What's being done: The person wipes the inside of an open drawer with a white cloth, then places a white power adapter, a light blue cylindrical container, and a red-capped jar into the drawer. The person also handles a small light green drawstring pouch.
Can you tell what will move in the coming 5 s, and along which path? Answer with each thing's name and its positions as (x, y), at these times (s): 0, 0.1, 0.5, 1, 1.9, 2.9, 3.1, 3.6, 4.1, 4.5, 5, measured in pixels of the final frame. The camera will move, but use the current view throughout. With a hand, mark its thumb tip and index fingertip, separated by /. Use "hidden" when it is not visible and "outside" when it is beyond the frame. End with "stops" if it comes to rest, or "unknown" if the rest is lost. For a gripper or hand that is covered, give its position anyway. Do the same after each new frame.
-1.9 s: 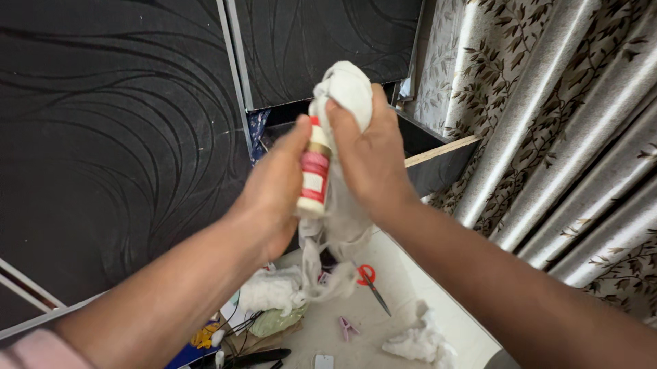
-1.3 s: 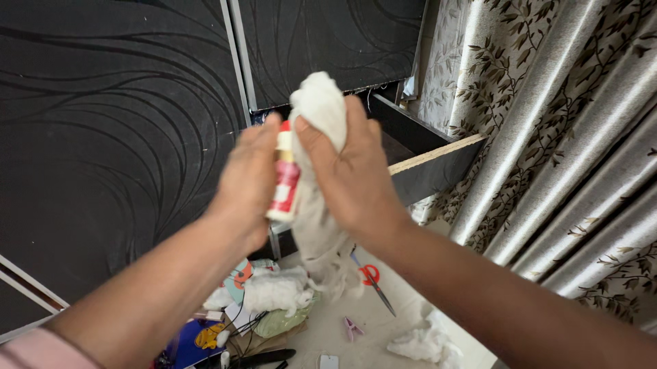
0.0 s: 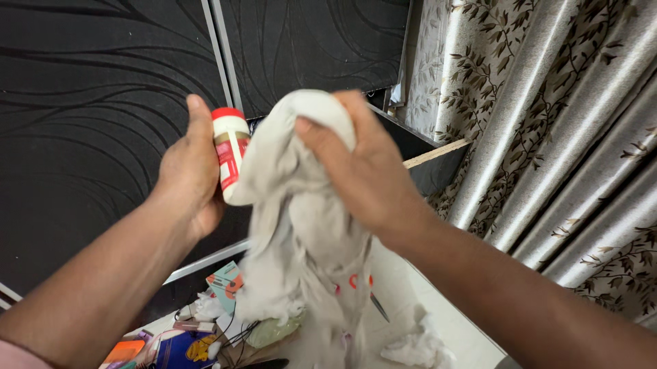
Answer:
red-capped jar: (232, 154) (249, 171) (207, 147) (252, 188) (226, 170) (331, 154) (354, 155) (349, 164) (344, 173) stops
white cloth: (300, 205) (311, 180) (231, 284) (339, 195) (399, 190) (396, 165) (398, 171) (400, 182) (394, 189) (382, 176) (246, 270)
left hand: (192, 96)/(244, 123) (222, 107)/(265, 135) (162, 78)/(208, 118) (248, 102)/(282, 173) (220, 93)/(241, 144) (338, 148)/(329, 135) (359, 148)/(352, 134) (360, 183)/(363, 176) (354, 177)/(365, 159) (335, 151)/(351, 133) (224, 256)/(242, 237)
right hand: (299, 132)/(302, 123) (298, 128)/(304, 109) (247, 300)/(223, 271) (305, 144)/(326, 159) (381, 140)/(383, 100) (388, 122)/(400, 103) (387, 128)/(399, 108) (378, 148)/(387, 128) (372, 153)/(379, 134) (366, 140)/(374, 106) (231, 264)/(217, 225)

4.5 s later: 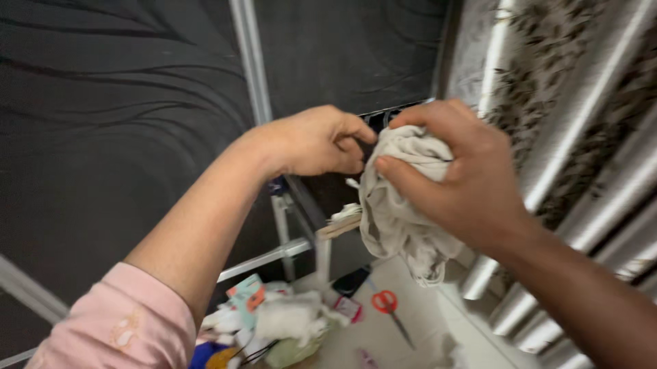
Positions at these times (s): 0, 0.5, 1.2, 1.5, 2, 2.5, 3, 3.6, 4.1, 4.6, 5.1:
white cloth: (402, 205) (205, 323) (191, 346) (183, 340) (255, 297) (269, 295) (260, 289) (233, 306) (218, 321) (237, 304) hidden
light green drawstring pouch: hidden (276, 345) (276, 345) (276, 345) (276, 345) (263, 343) (250, 342) (77, 277) (117, 300) (153, 308) (134, 267)
left hand: (355, 171)/(373, 151) (238, 275)/(257, 254) outside/(184, 341) outside/(202, 355) outside/(259, 328) outside (262, 316)/(258, 314) (102, 232)/(103, 223) (124, 263)/(147, 243) (173, 270)/(189, 260) (153, 199)/(182, 197)
right hand: (386, 165)/(397, 130) (241, 292)/(229, 252) (200, 358)/(189, 319) (193, 352)/(180, 321) (265, 312)/(248, 284) (279, 317)/(261, 295) (270, 310)/(252, 290) (269, 345)/(247, 309) (204, 279)/(203, 272) (223, 274)/(221, 253) (178, 188)/(176, 201)

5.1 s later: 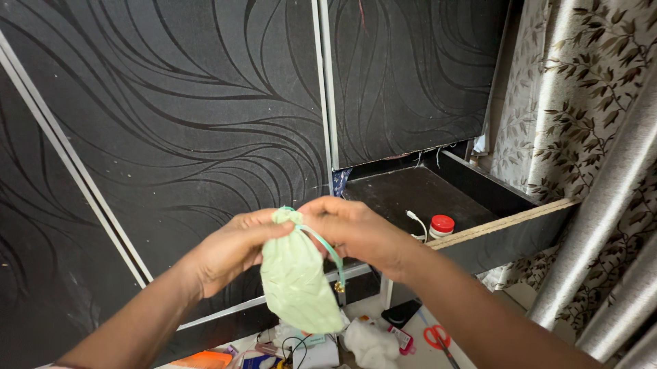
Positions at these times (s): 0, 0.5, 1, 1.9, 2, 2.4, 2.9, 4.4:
light green drawstring pouch: (298, 275) (257, 288) (338, 307) (349, 293) (360, 291) (359, 291) (349, 286) (389, 314)
left hand: (288, 227)/(302, 228) (259, 238)/(277, 240) (318, 289)/(321, 272) (314, 254)/(308, 247) (318, 252)/(313, 228) (328, 260)/(327, 245) (326, 243)/(332, 240) (361, 301)/(363, 274)
right hand: (312, 219)/(303, 229) (361, 231)/(364, 248) (326, 273)/(333, 281) (343, 251)/(352, 249) (346, 244)/(351, 244) (342, 246)/(346, 248) (338, 256)/(336, 250) (376, 294)/(376, 290)

